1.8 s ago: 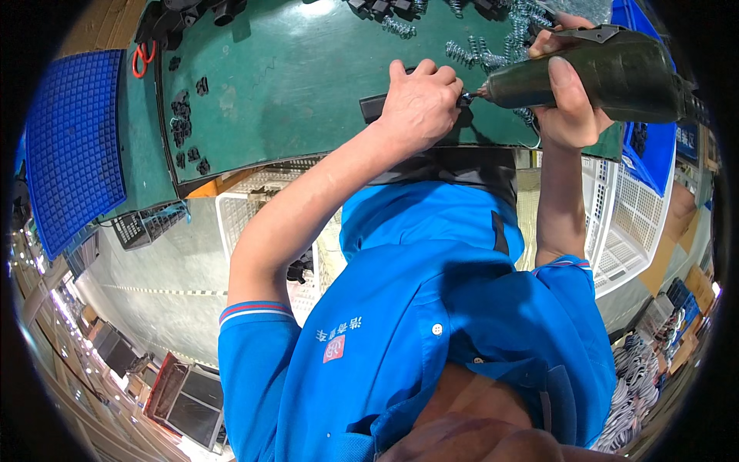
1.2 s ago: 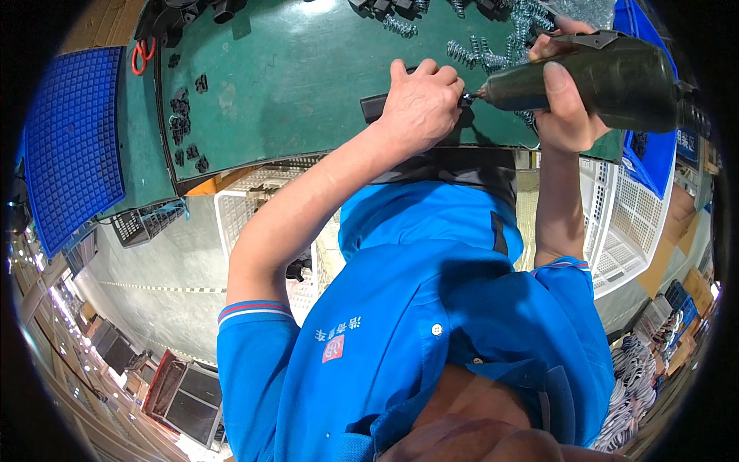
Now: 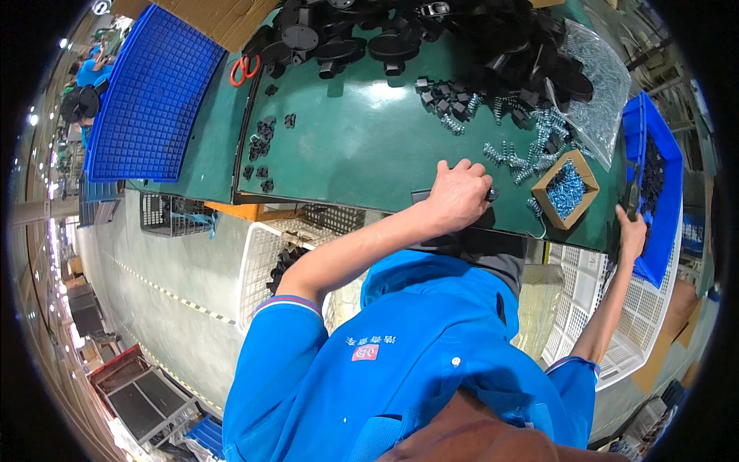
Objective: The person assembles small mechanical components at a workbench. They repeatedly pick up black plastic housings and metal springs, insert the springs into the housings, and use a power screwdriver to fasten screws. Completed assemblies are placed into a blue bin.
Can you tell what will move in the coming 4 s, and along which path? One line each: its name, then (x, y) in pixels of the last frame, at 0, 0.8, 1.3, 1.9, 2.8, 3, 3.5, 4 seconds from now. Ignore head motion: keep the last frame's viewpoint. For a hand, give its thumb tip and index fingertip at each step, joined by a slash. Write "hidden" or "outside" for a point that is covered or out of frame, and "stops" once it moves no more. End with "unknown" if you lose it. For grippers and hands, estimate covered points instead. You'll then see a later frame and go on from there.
dark green power screwdriver: (630, 199) (617, 222) stops
black plastic housing: (338, 52) (342, 51) (452, 179) (470, 189) stops
metal coil spring: hidden hidden (386, 143) (405, 155) (436, 176) (489, 164) (494, 166) (493, 169)
left hand: (481, 205)/(480, 190) (335, 71)/(324, 65) (425, 188)/(442, 203) (414, 201)/(415, 189) (430, 185)/(436, 172) (492, 169)/(501, 161) (484, 169)/(494, 151) (450, 115)/(458, 103)
right hand: (619, 207)/(632, 211) (560, 164)/(568, 154) (561, 156)/(565, 158) (575, 198)/(576, 200) (590, 304)/(593, 301) (583, 294)/(586, 291) (584, 289)/(588, 286) (586, 289)/(591, 285)

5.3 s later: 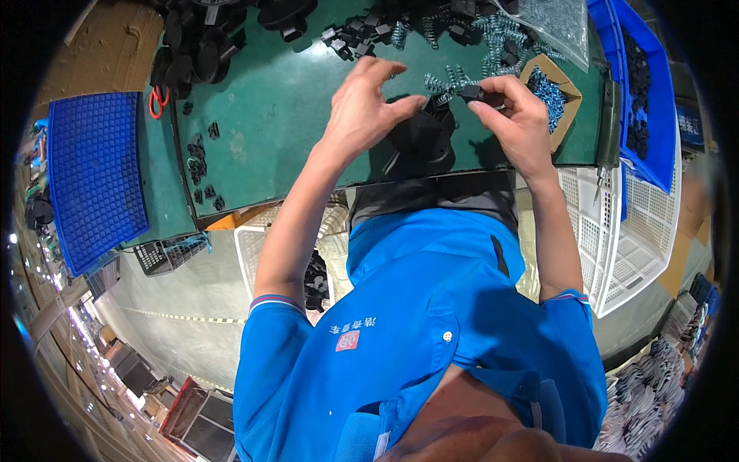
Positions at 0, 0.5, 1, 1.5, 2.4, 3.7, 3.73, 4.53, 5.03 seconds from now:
dark green power screwdriver: (608, 122) (608, 122) (608, 122) (608, 122) (608, 122) (593, 112) (589, 110) (554, 126) (612, 125)
black plastic housing: (418, 132) (425, 136) (436, 176) (436, 188) (416, 144) (413, 139) stops
small black plastic cap: (471, 92) (448, 103) (446, 124) (457, 143) (451, 134) (463, 130) (463, 130) (462, 130) (455, 133)
left hand: (418, 103)/(401, 70) (438, 119)/(423, 107) (414, 138)/(435, 136) (434, 145)/(449, 125) (440, 146)/(445, 119) (449, 144)/(451, 120) (450, 143)/(451, 120) (452, 141)/(450, 123) (449, 143)/(447, 126)
right hand: (475, 106)/(481, 92) (443, 107)/(456, 98) (444, 136)/(455, 124) (457, 158)/(466, 147) (458, 147)/(458, 127) (583, 107)/(601, 55) (576, 108)/(597, 54) (508, 127)/(526, 67) (582, 135)/(577, 49)

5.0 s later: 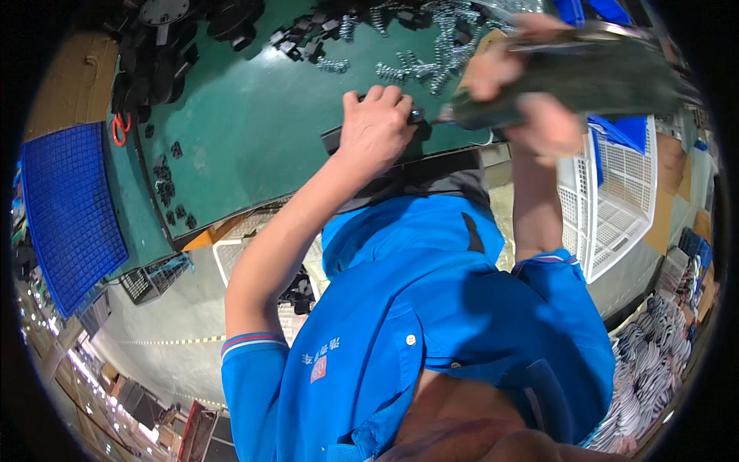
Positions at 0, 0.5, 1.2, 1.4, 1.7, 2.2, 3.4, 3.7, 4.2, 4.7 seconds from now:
dark green power screwdriver: (572, 81) (545, 71) (557, 76) stops
black plastic housing: (369, 132) (346, 142) hidden hidden hidden hidden hidden hidden hidden hidden
black plastic housing: (234, 18) (234, 18) (234, 18) (236, 8) (230, 24) (369, 133) (390, 140) stops
metal coil spring: (391, 73) (391, 73) (391, 73) (391, 73) (391, 73) (391, 73) (392, 59) (408, 98) (408, 97) hidden
small black plastic cap: (416, 115) (390, 119) hidden hidden hidden hidden hidden hidden hidden hidden
small black plastic cap: hidden hidden hidden hidden hidden hidden (410, 15) (407, 14) (427, 65) (419, 93)
left hand: (410, 127)/(407, 110) (383, 136)/(384, 108) (238, 166)/(218, 158) (257, 28)/(220, 27) (225, 40)/(215, 37) (347, 149)/(362, 144) (392, 67)/(393, 55) (399, 109)/(400, 94) stops
right hand: (543, 99)/(528, 12) (551, 62)/(563, 57) (495, 77)/(506, 77) (494, 67)/(501, 67) (567, 101)/(560, 101) (526, 154)/(522, 156) (547, 93)/(548, 83) (410, 20)/(411, 10) (428, 78)/(423, 55) (412, 100)/(421, 85)

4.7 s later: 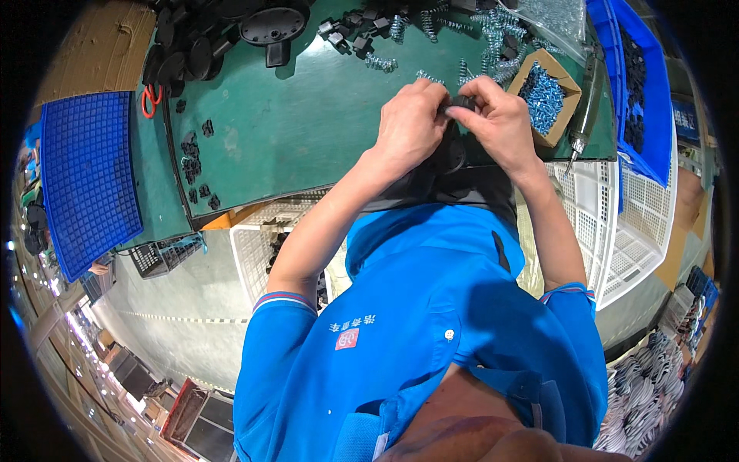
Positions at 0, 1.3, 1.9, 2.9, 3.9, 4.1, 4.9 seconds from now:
dark green power screwdriver: (588, 102) (588, 102) (588, 102) (622, 105) (553, 86) (541, 81) (603, 113)
black plastic housing: (434, 152) (445, 180) (410, 136) (405, 135) (402, 135) (403, 135) (269, 256)
small black plastic cap: (462, 104) (459, 135) (441, 124) (451, 117) (453, 121) (452, 121) hidden
left hand: (444, 114)/(441, 101) (436, 140)/(447, 126) (436, 137)/(440, 105) (440, 132)/(442, 111) (444, 131)/(443, 115) (444, 130)/(442, 118) (276, 245)/(260, 235)
right hand: (454, 110)/(464, 96) (461, 148)/(467, 136) (456, 131)/(457, 117) (623, 92)/(615, 69) (483, 92)/(508, 39) (473, 99)/(488, 42) (583, 88)/(588, 74)

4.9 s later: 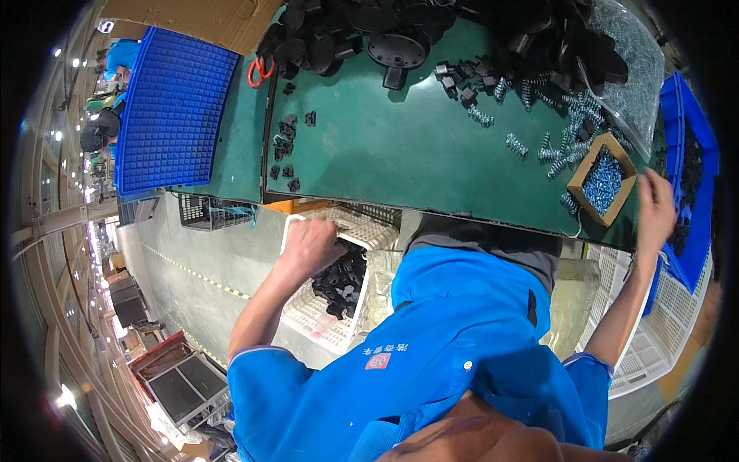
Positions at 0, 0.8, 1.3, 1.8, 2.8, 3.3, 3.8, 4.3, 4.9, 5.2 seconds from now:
black plastic housing: (397, 51) (390, 87) (488, 183) (488, 183) (488, 183) (488, 183) (488, 183) (493, 190) (508, 226) (515, 226)
metal coil spring: (545, 144) (545, 144) (545, 144) (542, 143) (522, 174) (522, 174) (522, 174) (522, 174) hidden hidden
small black plastic cap: hidden hidden (454, 86) (454, 86) (440, 77) (479, 130) (529, 201) (536, 176) (539, 184) (545, 190)
left hand: (341, 241)/(329, 227) (391, 84)/(377, 70) (502, 154)/(506, 141) (539, 133)/(538, 118) (449, 82)/(432, 76) (459, 125)/(482, 127) (496, 196)/(499, 196) (496, 188)/(498, 158) (510, 191)/(518, 180) (514, 199)/(516, 171)
right hand: (642, 182)/(650, 170) (644, 247)/(644, 246) (617, 283)/(617, 282) (621, 282)/(621, 281) (624, 285)/(624, 284) (636, 285)/(650, 285) (527, 215)/(534, 198) (529, 182)/(539, 173) (532, 190)/(541, 182) (538, 202)/(550, 190)

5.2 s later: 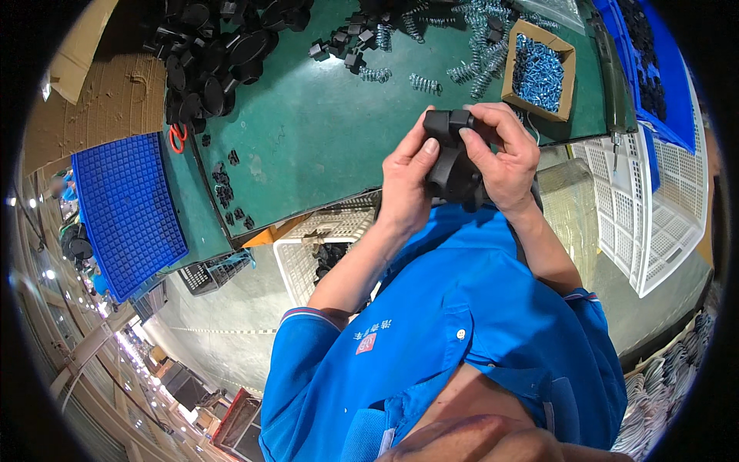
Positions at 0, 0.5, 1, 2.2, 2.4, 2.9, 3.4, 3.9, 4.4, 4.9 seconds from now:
dark green power screwdriver: (614, 83) (614, 83) (614, 83) (633, 85) (576, 66) (526, 56) (523, 76) (631, 49) (614, 79) (614, 79)
black plastic housing: (454, 170) (430, 164) (408, 152) (409, 142) (409, 142) (410, 144) (410, 146) (408, 146) (298, 314) hidden
black plastic housing: hidden hidden hidden hidden hidden (213, 106) (213, 106) (213, 106) (213, 106) (228, 100)
small black plastic cap: (460, 119) (456, 122) (438, 123) (450, 120) (451, 120) (451, 122) (448, 121) (446, 121) hidden hidden
left hand: (437, 142)/(432, 111) (428, 131)/(429, 106) (437, 141)/(432, 114) (445, 135)/(436, 118) (447, 135)/(438, 118) (448, 135)/(439, 119) (447, 131)/(441, 122) (443, 133)/(435, 116) (308, 267)/(292, 266) (224, 97)/(222, 102)
right hand: (464, 134)/(471, 115) (453, 137)/(457, 117) (458, 129)/(450, 120) (629, 70)/(609, 47) (571, 51)/(559, 10) (489, 62)/(508, 4) (445, 115)/(433, 63) (611, 35)/(604, 31) (544, 70)/(542, 48) (539, 60)/(540, 58)

